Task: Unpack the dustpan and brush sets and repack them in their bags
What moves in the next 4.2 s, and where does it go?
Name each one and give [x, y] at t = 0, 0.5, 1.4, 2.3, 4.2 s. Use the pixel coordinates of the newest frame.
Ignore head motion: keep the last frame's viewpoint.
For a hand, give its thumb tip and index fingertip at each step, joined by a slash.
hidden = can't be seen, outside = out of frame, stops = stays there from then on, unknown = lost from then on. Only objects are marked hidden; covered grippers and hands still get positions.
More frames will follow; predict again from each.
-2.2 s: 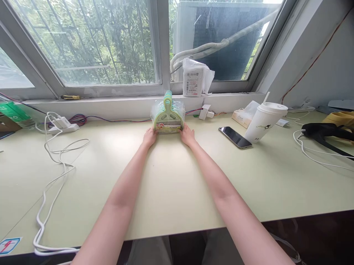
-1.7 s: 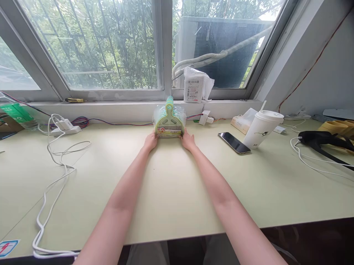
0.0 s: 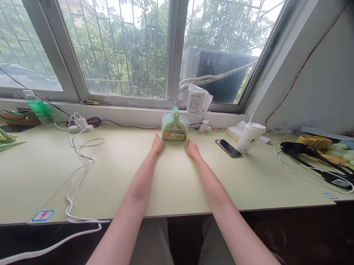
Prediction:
light green dustpan: [175, 129] [175, 129] [175, 129] [175, 129] [171, 144]
small green brush with grey bristles: [175, 130] [175, 130] [175, 130] [175, 130] [171, 145]
colorful paper label: [175, 135] [175, 135] [175, 135] [175, 135] [172, 151]
clear plastic bag: [175, 127] [175, 127] [175, 127] [175, 127] [170, 142]
left hand: [163, 141]/[156, 132] [163, 149]/[164, 142] [165, 151]/[170, 153] [166, 151]/[169, 153] [165, 143]/[167, 143]
right hand: [187, 145]/[188, 139] [190, 150]/[188, 147] [189, 151]/[187, 148] [189, 150]/[187, 148] [179, 149]/[178, 149]

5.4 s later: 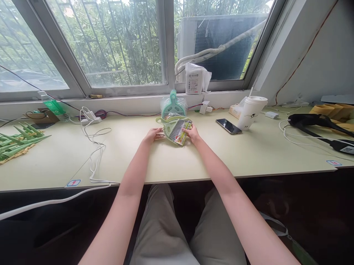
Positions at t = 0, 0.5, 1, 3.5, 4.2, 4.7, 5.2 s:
light green dustpan: [175, 129] [181, 123] [179, 127] [165, 131] [172, 139] stops
small green brush with grey bristles: [175, 130] [182, 124] [179, 128] [201, 118] [198, 138] stops
colorful paper label: [181, 134] [187, 129] [185, 131] [215, 128] stops
clear plastic bag: [165, 127] [143, 119] [139, 127] stops
left hand: [163, 128]/[164, 130] [137, 132]/[136, 129] [139, 127]/[136, 121] [158, 126]/[159, 129] [159, 130]/[161, 132] [157, 129]/[160, 130] [159, 126]/[159, 127]
right hand: [181, 129]/[187, 124] [187, 126]/[192, 124] [184, 127]/[189, 125] [197, 114]/[195, 114] [199, 129]/[197, 128] [198, 127]/[198, 128] [193, 128]/[197, 129]

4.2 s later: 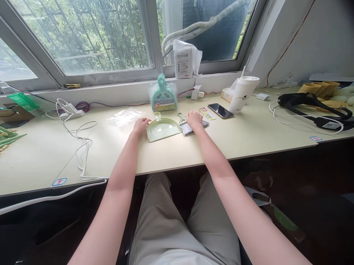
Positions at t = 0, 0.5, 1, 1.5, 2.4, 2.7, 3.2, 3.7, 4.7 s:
light green dustpan: [163, 129] [163, 128] [163, 128] [162, 128] [173, 130] [182, 125] stops
small green brush with grey bristles: [190, 126] [189, 127] [188, 127] [188, 126] [179, 127] stops
left hand: [149, 120]/[151, 122] [146, 119]/[150, 119] [148, 116]/[148, 117] [152, 122]/[150, 125] [166, 123]/[163, 130] [172, 127]/[172, 130] [165, 126]/[165, 120] [164, 126]/[165, 119] [161, 124]/[166, 124]
right hand: [190, 116]/[188, 116] [189, 114]/[189, 115] [184, 115]/[188, 116] [184, 120]/[186, 119] [174, 119]/[175, 119] [175, 121]/[175, 119] [174, 124]/[175, 121] stops

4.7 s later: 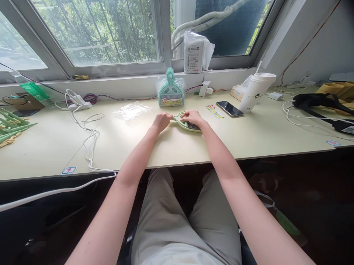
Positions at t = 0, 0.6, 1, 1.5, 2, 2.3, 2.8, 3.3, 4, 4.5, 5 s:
light green dustpan: [187, 123] [187, 123] [184, 122] [180, 117] [165, 110] [167, 110] [166, 111] [165, 111] [172, 113] [171, 110] [172, 106]
small green brush with grey bristles: [188, 123] [189, 123] [186, 123] [182, 120] [166, 112] [167, 113] [167, 113] [166, 113] [173, 114] [171, 111] [174, 107]
colorful paper label: [215, 111] [215, 111] [215, 111] [215, 111] [212, 111] [194, 114] [191, 115] [192, 113] [185, 106] [174, 114] [177, 110]
left hand: [167, 119]/[172, 120] [168, 119]/[172, 121] [167, 113]/[171, 105] [180, 117]/[181, 111] [158, 109]/[158, 110] [159, 108]/[159, 110] [159, 108]/[158, 110] [157, 108]/[157, 110] [170, 112]/[169, 109] [169, 116]/[167, 109] [167, 114]/[166, 105]
right hand: [180, 121]/[181, 119] [180, 121]/[181, 119] [177, 118]/[179, 116] [180, 109]/[182, 109] [201, 114]/[208, 108] [193, 115]/[192, 114] [189, 116]/[188, 115] [185, 118]/[187, 114] [183, 105]/[183, 103] [169, 115]/[171, 109] unknown

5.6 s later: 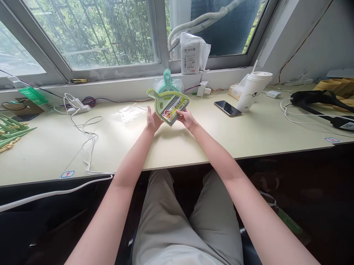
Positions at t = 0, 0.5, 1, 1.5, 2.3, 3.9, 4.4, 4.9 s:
clear plastic bag: [129, 113] [129, 113] [129, 113] [129, 113] [129, 113] [129, 113] [134, 114] [135, 118]
left hand: [156, 104]/[164, 106] [166, 108]/[172, 109] [167, 110]/[174, 111] [167, 111]/[174, 110] unknown

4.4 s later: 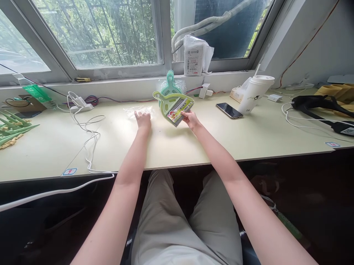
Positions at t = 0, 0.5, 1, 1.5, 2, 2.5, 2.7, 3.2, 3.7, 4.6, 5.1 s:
light green dustpan: [175, 107] [173, 113] [171, 118] [170, 116] [174, 109] [172, 108] [173, 107] [172, 103] [176, 100] stops
small green brush with grey bristles: [176, 107] [173, 112] [171, 116] [170, 115] [174, 110] [173, 109] [174, 107] [174, 104] [178, 102] stops
colorful paper label: [181, 110] [178, 114] [176, 118] [174, 117] [178, 113] [176, 112] [178, 110] [178, 108] [181, 108] stops
clear plastic bag: [137, 113] [138, 118] [138, 117] [151, 107] [161, 95] [158, 97] [157, 96] [163, 92] [170, 96] [173, 99] [175, 100]
left hand: [148, 120]/[151, 116] [150, 121]/[147, 117] [146, 121]/[148, 118] [147, 113]/[150, 111] [161, 110]/[163, 109] [162, 109]/[166, 108] [165, 108]/[165, 103] [158, 101]/[164, 101] [171, 108]/[176, 107] [171, 109]/[172, 105] [174, 112]/[174, 108]
right hand: [180, 112]/[182, 109] [179, 116]/[179, 113] [177, 119]/[177, 116] [177, 118]/[177, 115] [178, 115]/[180, 112] [174, 114]/[178, 111] [174, 113]/[177, 110] [176, 110]/[178, 108] [178, 108]/[181, 107] stops

